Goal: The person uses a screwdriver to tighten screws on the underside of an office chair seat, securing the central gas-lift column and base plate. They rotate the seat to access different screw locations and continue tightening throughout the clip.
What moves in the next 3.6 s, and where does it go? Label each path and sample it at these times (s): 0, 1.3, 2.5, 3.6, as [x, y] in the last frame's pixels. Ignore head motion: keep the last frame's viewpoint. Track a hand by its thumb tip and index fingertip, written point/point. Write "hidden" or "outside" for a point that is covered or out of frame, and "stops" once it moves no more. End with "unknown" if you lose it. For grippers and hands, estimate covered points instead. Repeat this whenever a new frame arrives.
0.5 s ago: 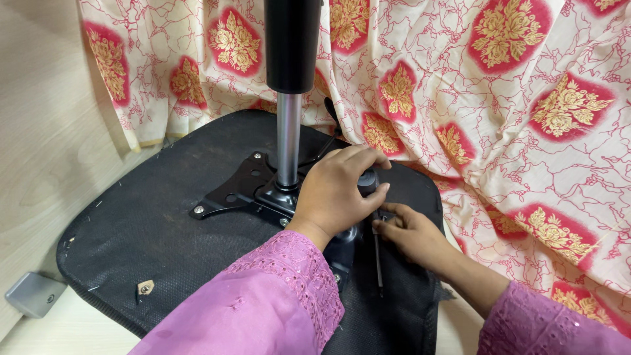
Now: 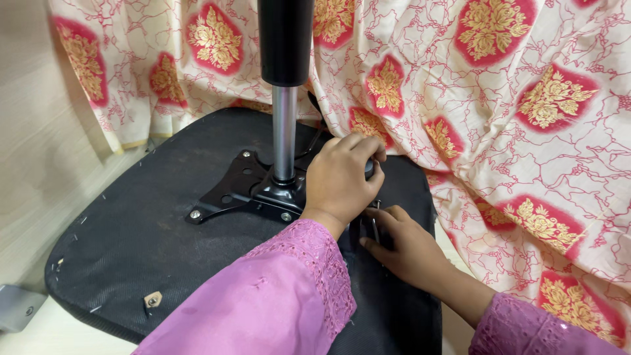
black-handled screwdriver: [376, 227] [357, 227] [323, 218] [320, 230]
small silver screw: hidden hidden [331, 294] [314, 323]
left hand: [378, 165]/[377, 159] [380, 185]/[383, 153] [330, 232]/[335, 235] [325, 247]/[328, 246]
right hand: [363, 244]/[362, 211] [362, 226]/[348, 219] [321, 312]/[313, 287] [317, 317]/[313, 305]

